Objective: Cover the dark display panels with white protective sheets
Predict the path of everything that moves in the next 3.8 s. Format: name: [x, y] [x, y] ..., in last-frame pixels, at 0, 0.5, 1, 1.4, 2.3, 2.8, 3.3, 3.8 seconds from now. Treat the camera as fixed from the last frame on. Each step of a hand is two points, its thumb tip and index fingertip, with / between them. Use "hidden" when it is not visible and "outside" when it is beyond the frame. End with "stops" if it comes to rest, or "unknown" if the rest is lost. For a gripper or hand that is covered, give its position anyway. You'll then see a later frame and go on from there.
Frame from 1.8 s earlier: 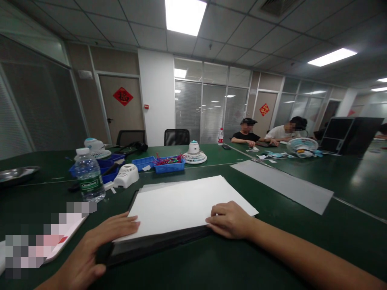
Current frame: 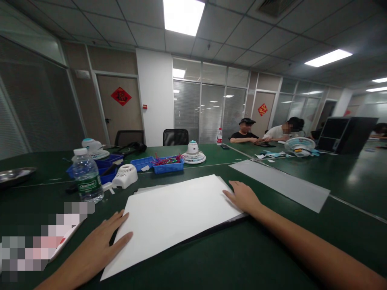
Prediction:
translucent gray film sheet: [279, 182] [279, 182] [279, 182] [275, 183] [180, 212] [178, 212] stops
left hand: [128, 232]/[126, 214] [125, 225]/[129, 209] [128, 227]/[132, 210] [129, 232]/[132, 214] [129, 233]/[129, 210] [125, 227]/[128, 212] [128, 235]/[135, 215] [112, 228]/[129, 212]
right hand: [224, 190]/[228, 182] [228, 195]/[223, 184] [250, 183]/[252, 173] [254, 188]/[256, 183] [211, 220]/[202, 208] [222, 196]/[225, 189] [215, 240]/[202, 206] [215, 239]/[208, 235]

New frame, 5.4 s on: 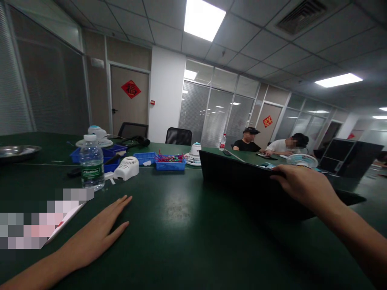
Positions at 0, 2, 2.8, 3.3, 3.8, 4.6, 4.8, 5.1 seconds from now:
black display panel: [260, 187] [186, 216] [183, 207] stops
opaque white sheet: hidden [297, 204] [297, 204] [297, 204] [297, 204] [287, 201] [252, 193] [204, 203]
translucent gray film sheet: hidden [292, 204] [272, 196] [190, 203] [175, 205] stops
right hand: [276, 177]/[276, 172] [223, 216]/[215, 201] [240, 189]/[241, 190] [203, 218]/[199, 205] [212, 208]/[211, 205] [249, 188]/[251, 187] [228, 191]/[230, 195] [200, 228]/[198, 219]

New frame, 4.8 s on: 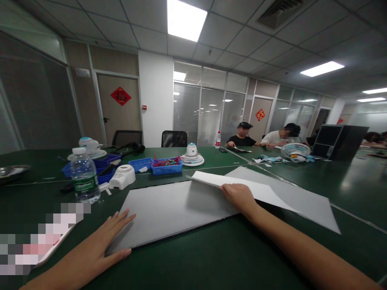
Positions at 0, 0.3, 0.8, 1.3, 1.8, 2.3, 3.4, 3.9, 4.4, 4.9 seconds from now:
opaque white sheet: [243, 188] [196, 203] [182, 208] [174, 207] stops
translucent gray film sheet: [293, 195] [293, 195] [293, 195] [293, 195] [277, 194] [187, 206] [178, 206] [175, 206] stops
translucent gray film sheet: hidden hidden hidden hidden [283, 194] [283, 194] [283, 194] [283, 194] [283, 194] [275, 199]
left hand: [123, 248]/[131, 217] [126, 246]/[132, 212] [123, 256]/[134, 218] [124, 248]/[134, 223] [125, 248]/[132, 226] unknown
right hand: [222, 189]/[225, 192] [196, 229]/[194, 220] [204, 215]/[211, 213] [229, 190]/[228, 180] [245, 188]/[248, 184] [195, 229]/[194, 222] [203, 229]/[197, 205] [221, 205]/[217, 191] [238, 189]/[240, 181] [237, 188]/[239, 184]

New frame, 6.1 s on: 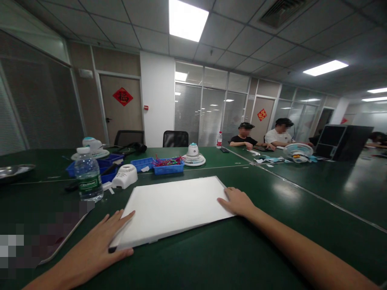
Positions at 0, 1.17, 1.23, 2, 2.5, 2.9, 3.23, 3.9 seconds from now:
opaque white sheet: [177, 207] [177, 207] [177, 207] [177, 207] [177, 207] [176, 202] [175, 198] [179, 194]
translucent gray film sheet: [180, 207] [177, 205] [177, 205] [176, 204] [176, 204] [176, 202] [176, 198] [180, 194]
left hand: [128, 247]/[130, 213] [128, 244]/[132, 216] [128, 245]/[131, 217] [129, 244]/[132, 218] [126, 244]/[133, 217] [128, 244]/[131, 212] [126, 243]/[132, 211] [117, 231]/[130, 213]
right hand: [219, 198]/[224, 192] [226, 226]/[213, 199] [225, 225]/[213, 199] [224, 222]/[214, 202] [223, 220]/[216, 210] [222, 218]/[216, 213] [225, 213]/[214, 207] [218, 201]/[213, 198]

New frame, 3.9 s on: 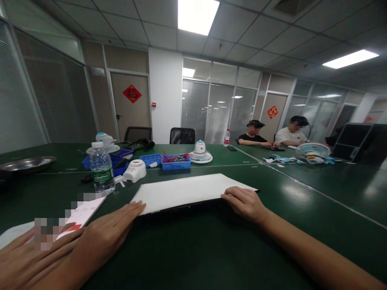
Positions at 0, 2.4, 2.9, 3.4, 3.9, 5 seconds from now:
opaque white sheet: [189, 191] [310, 201] stops
translucent gray film sheet: hidden hidden [311, 201] [311, 201] [305, 200] [191, 203]
translucent gray film sheet: [189, 191] [303, 199] [256, 189] [194, 200] [181, 203] hidden
left hand: [129, 223]/[141, 207] [141, 230]/[148, 216] [137, 226]/[147, 212] [141, 233]/[150, 215] [137, 222]/[140, 207] [142, 229]/[147, 210]
right hand: [229, 200]/[223, 196] [261, 193]/[263, 187] [237, 186]/[236, 186] [187, 224]/[185, 216] [254, 187]/[258, 183] [189, 237]/[181, 227]

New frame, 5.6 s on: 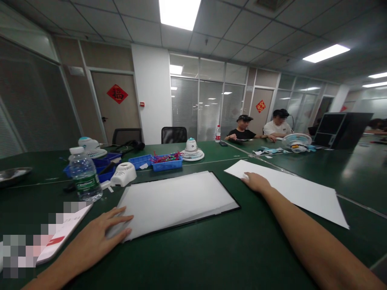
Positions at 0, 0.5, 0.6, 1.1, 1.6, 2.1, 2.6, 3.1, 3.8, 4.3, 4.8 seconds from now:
opaque white sheet: [287, 188] [255, 184] [230, 186] [178, 201] [172, 201] [172, 201] [172, 201] [172, 201] [171, 199] [172, 197] [169, 197]
translucent gray film sheet: hidden [289, 189] [289, 189] [289, 189] [281, 189] [246, 191] [172, 197] [172, 200] [171, 198] [172, 197] [169, 196]
left hand: [127, 229]/[131, 215] [126, 225]/[132, 213] [126, 223]/[132, 213] [128, 233]/[133, 210] [119, 225]/[125, 214] [123, 227]/[125, 211] [126, 235]/[133, 213] [123, 238]/[134, 221] [125, 241]/[136, 220] [127, 238]/[138, 220] [124, 239]/[137, 218]
right hand: [244, 181]/[245, 175] [217, 177]/[218, 179] [202, 191]/[204, 193] [182, 216]/[173, 207] [238, 183]/[240, 178] [208, 183]/[212, 186] [178, 229]/[180, 199] [179, 231]/[178, 209] [186, 224]/[174, 218] [190, 222]/[186, 196] [190, 214]/[181, 209]

